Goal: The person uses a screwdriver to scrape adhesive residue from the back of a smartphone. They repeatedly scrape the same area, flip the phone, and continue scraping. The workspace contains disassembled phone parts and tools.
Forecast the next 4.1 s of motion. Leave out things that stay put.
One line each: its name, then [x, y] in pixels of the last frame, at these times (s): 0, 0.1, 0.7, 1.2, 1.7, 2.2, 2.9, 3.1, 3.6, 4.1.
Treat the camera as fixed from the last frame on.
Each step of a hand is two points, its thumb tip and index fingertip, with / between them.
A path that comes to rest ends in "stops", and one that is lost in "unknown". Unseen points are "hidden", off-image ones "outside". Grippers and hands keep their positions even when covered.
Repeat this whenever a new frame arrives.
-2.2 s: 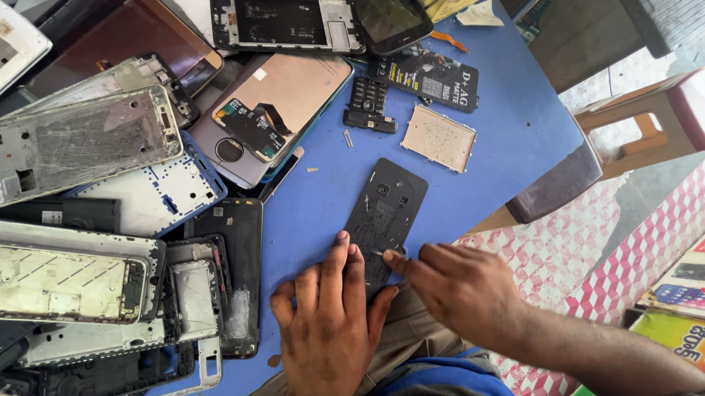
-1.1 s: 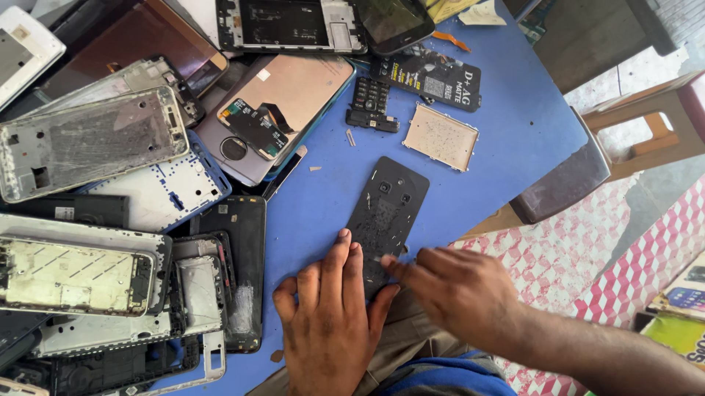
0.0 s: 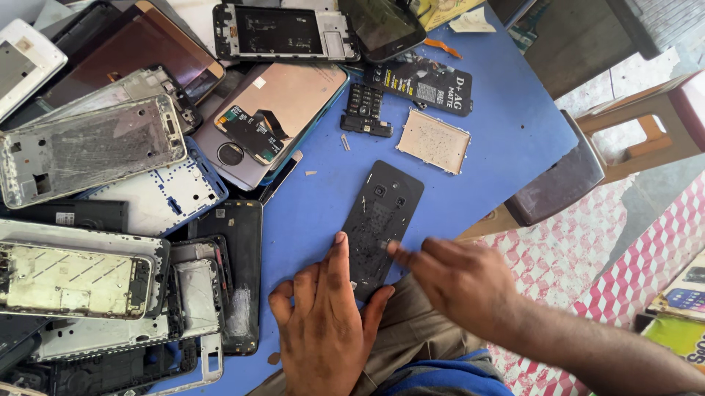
black and white screwdriver: [404, 250] [405, 248] [404, 239] [411, 230] [410, 221] [403, 238] [404, 223] [404, 221] [400, 234] [402, 224]
right hand: [409, 265]/[392, 246] [410, 260]/[396, 245] [417, 258]/[394, 234] [416, 248]/[405, 230] [418, 242]/[407, 222] [409, 250]/[394, 234] [413, 243]/[398, 227] [412, 241]/[397, 223] [413, 251]/[390, 228] [410, 243]/[391, 225]

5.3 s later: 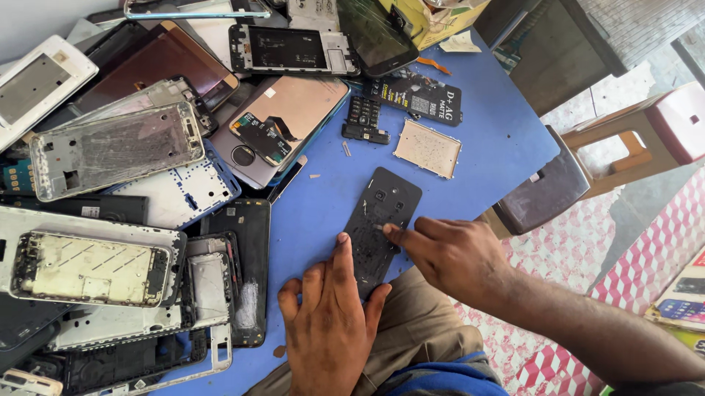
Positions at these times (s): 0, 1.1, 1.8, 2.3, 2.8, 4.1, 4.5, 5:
black and white screwdriver: [398, 230] [396, 240] [403, 228] [404, 242] [404, 253] [404, 233] [399, 234] [397, 224]
right hand: [410, 246]/[389, 229] [402, 254]/[385, 235] [410, 252]/[394, 228] [416, 259]/[395, 237] [419, 270]/[393, 244] [411, 257]/[391, 230] [408, 255]/[389, 231] [405, 249]/[388, 223]

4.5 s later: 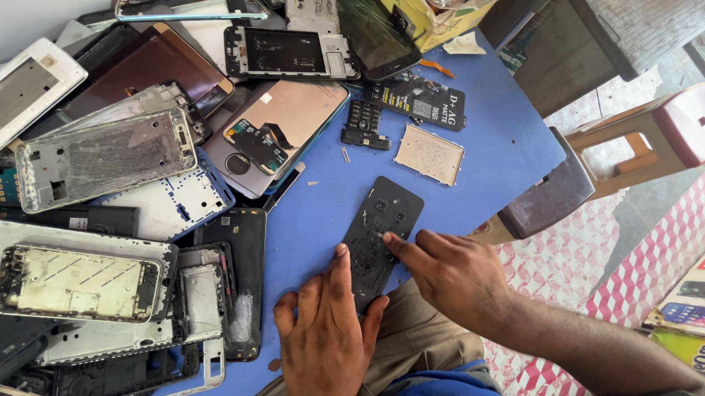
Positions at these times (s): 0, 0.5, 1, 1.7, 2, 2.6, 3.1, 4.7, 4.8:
black and white screwdriver: [400, 240] [397, 230] [408, 254] [404, 264] [404, 261] [444, 272] [433, 305] [399, 393] [423, 390]
left hand: [384, 298]/[335, 248] [383, 296]/[335, 248] [383, 297]/[334, 248] [380, 300]/[333, 249] [382, 301]/[333, 249] [377, 312]/[329, 247] [374, 315]/[357, 289] outside outside
right hand: [409, 261]/[389, 237] [405, 256]/[388, 229] [417, 269]/[396, 249] [410, 276]/[392, 252] [405, 277]/[392, 257] [426, 274]/[420, 249] [420, 313]/[404, 289] [404, 385]/outside [430, 369]/[400, 386]

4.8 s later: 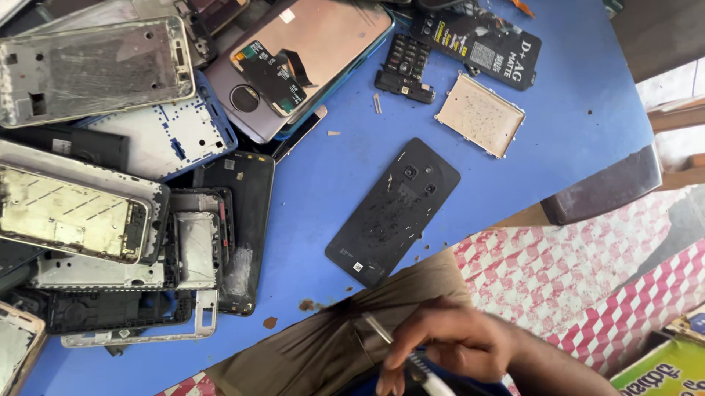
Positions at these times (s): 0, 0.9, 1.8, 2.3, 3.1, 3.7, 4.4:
black and white screwdriver: [420, 371] [517, 168] [480, 177] [475, 188] [477, 177] [472, 171] [467, 247]
left hand: [161, 357]/[162, 365] [390, 310]/[364, 272] [383, 298]/[358, 258] [380, 299]/[355, 261] [381, 283]/[354, 245] [380, 281]/[354, 243] [385, 280]/[352, 225]
right hand: [431, 352]/[397, 363] [482, 193]/[600, 102] [442, 195]/[504, 148] [437, 208]/[504, 153] [444, 190]/[507, 140] [445, 196]/[503, 131] [472, 261]/[470, 251]

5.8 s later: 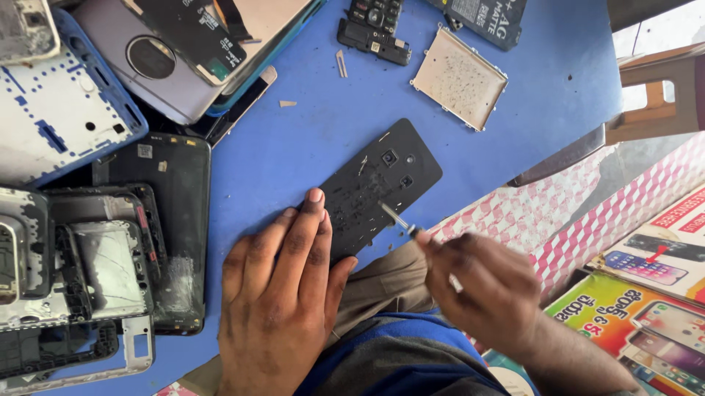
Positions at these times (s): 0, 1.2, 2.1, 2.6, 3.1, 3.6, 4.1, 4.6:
black and white screwdriver: [432, 251] [431, 245] [422, 256] [420, 248] [420, 250] [431, 223] [420, 219] [426, 211]
left hand: [350, 259]/[319, 213] [354, 258]/[321, 213] [350, 255]/[319, 215] [352, 256]/[321, 213] [350, 254]/[318, 214] [349, 251]/[313, 188] [374, 230]/[338, 175] [371, 231]/[337, 183]
right hand: [433, 251]/[424, 235] [429, 250]/[424, 233] [414, 257]/[413, 240] [410, 252]/[412, 239] [412, 250]/[413, 234] [437, 233]/[426, 207] [413, 217]/[404, 197] [411, 219]/[404, 204]

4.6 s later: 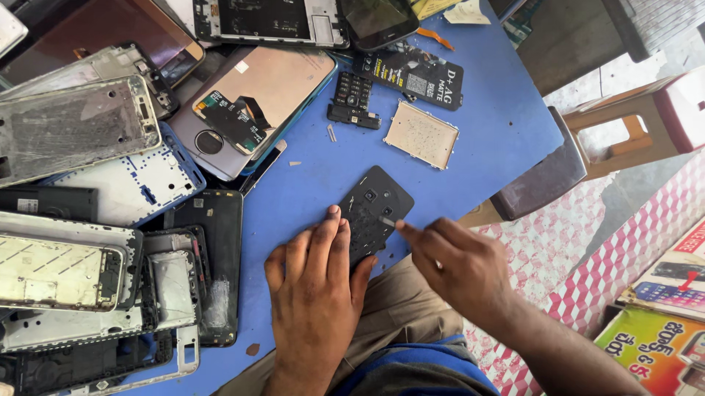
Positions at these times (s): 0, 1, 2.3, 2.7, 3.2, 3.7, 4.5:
black and white screwdriver: [419, 241] [388, 239] [398, 233] [402, 236] [404, 238] [405, 239] [403, 234]
right hand: [407, 249]/[399, 237] [395, 258]/[383, 232] [397, 259]/[385, 234] [402, 256]/[392, 229] [406, 256]/[398, 233] [404, 250]/[401, 235] [399, 248]/[394, 231]

